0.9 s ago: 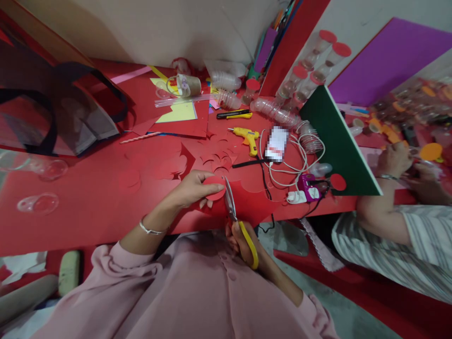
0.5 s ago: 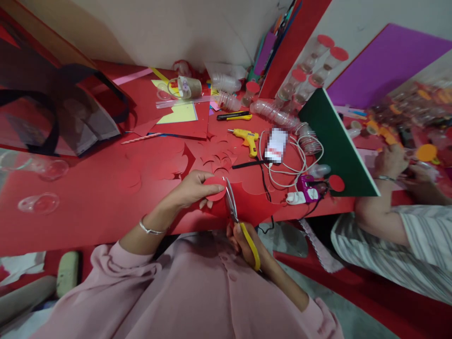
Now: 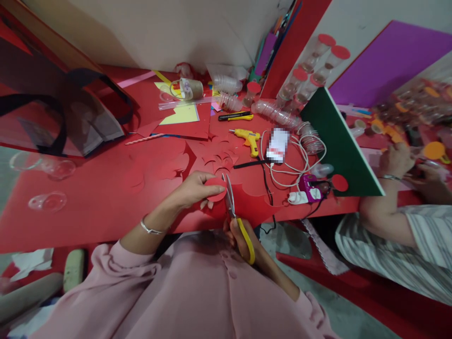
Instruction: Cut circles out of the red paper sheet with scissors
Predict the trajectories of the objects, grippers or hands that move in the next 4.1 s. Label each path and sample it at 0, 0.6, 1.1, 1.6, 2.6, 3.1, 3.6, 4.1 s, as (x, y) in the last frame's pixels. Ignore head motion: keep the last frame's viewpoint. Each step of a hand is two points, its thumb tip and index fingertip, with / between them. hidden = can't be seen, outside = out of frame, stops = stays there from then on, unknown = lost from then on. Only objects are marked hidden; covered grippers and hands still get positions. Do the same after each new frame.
red paper circle: (215, 189) (215, 190) (214, 191) (214, 191) (211, 192) (208, 191) stops
left hand: (225, 190)/(220, 194) (224, 190)/(223, 192) (222, 191)/(222, 194) (222, 192)/(219, 195) (222, 194)/(216, 198) (219, 193)/(211, 197) (218, 193)/(214, 194) (215, 191)/(213, 191)
right hand: (232, 220)/(228, 240) (235, 219)/(232, 239) (235, 220)/(234, 239) (236, 223)/(235, 240) (234, 221)/(233, 239) (235, 220)/(238, 237) (233, 217)/(237, 235) (230, 215)/(235, 233)

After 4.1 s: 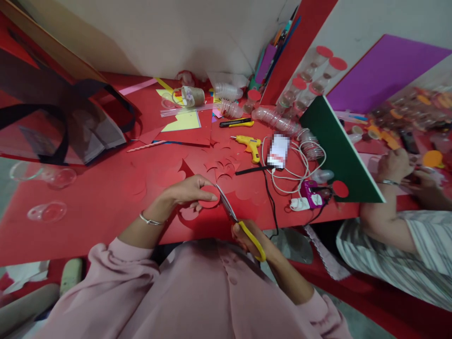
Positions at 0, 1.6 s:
yellow-handled scissors: (237, 221) (231, 211)
red paper circle: (209, 197) (241, 225)
left hand: (219, 199)/(216, 199) (242, 220)/(228, 221)
right hand: (234, 224)/(238, 242) (230, 210)/(236, 212)

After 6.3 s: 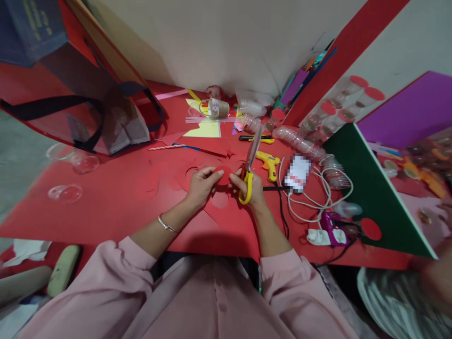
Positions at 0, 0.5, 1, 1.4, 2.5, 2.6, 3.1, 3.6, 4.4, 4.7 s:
yellow-handled scissors: (244, 174) (237, 180) (233, 184) (233, 184) (234, 182) (233, 183) (244, 174) (260, 170) stops
red paper circle: (224, 175) (206, 168) (207, 171) (206, 171) (204, 168) (204, 167) (209, 165) (225, 172) stops
left hand: (224, 171)/(221, 174) (209, 163)/(204, 164) (210, 166)/(201, 169) (210, 166)/(201, 169) (207, 163)/(199, 167) (206, 162)/(197, 165) (211, 160)/(202, 163) (225, 173)/(217, 175) (227, 175)/(220, 177) (227, 176)/(216, 175)

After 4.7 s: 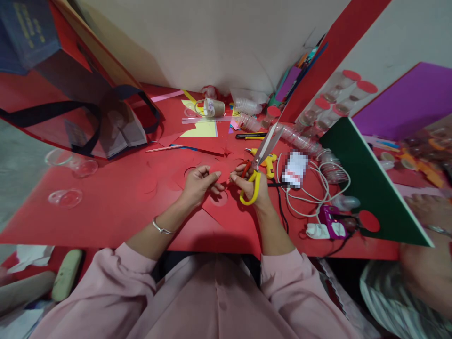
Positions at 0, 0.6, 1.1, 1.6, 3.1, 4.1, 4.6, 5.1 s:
yellow-handled scissors: (255, 168) (236, 178) (232, 181) (231, 180) (255, 166) (257, 167) (257, 166) (260, 162)
red paper circle: (222, 172) (207, 165) (204, 164) (206, 166) (224, 173) (226, 177) (192, 172) hidden
left hand: (224, 174)/(213, 174) (211, 167)/(208, 166) (208, 166)/(205, 166) (210, 167)/(207, 168) (229, 181)/(224, 175) (230, 190)/(226, 166) (197, 180)/(190, 161) (201, 206)/(204, 201)
right hand: (231, 175)/(236, 171) (232, 182)/(227, 193) (228, 186)/(224, 199) (227, 186)/(225, 199) (231, 175)/(236, 173) (232, 175)/(237, 172) (235, 171)/(237, 178) (241, 172)/(246, 181)

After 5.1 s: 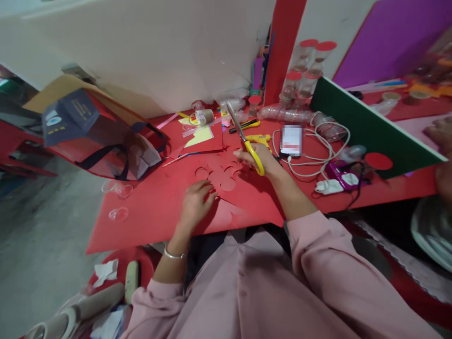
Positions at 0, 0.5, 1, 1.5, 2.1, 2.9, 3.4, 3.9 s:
yellow-handled scissors: (244, 140) (286, 205) (282, 213) (290, 175) (323, 100) (344, 108) (275, 124) (265, 132)
red paper sheet with cutouts: (247, 196) (247, 196) (247, 196) (255, 181) (249, 136) (245, 135) (239, 168) (225, 156)
left hand: (214, 192)/(215, 189) (241, 224)/(242, 197) (232, 201)/(228, 183) (229, 203)/(225, 206) (245, 181)/(245, 165) unknown
right hand: (232, 152)/(241, 160) (281, 211)/(290, 205) (282, 220)/(288, 219) (275, 181)/(281, 183) (283, 125)/(291, 128) (299, 132)/(302, 129) (267, 144)/(266, 141) (253, 131)/(254, 140)

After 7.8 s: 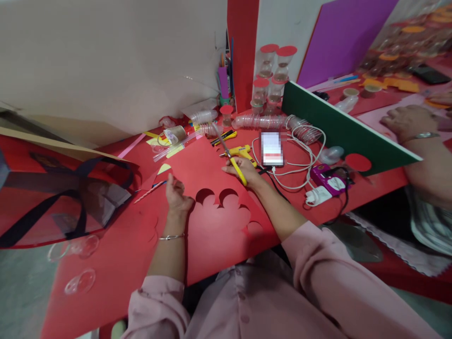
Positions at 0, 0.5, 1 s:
yellow-handled scissors: (231, 158) (264, 139) (277, 135)
red paper sheet with cutouts: (203, 169) (235, 129) (252, 112)
right hand: (222, 169)/(228, 167) (247, 145)/(249, 151) (259, 138)/(257, 147)

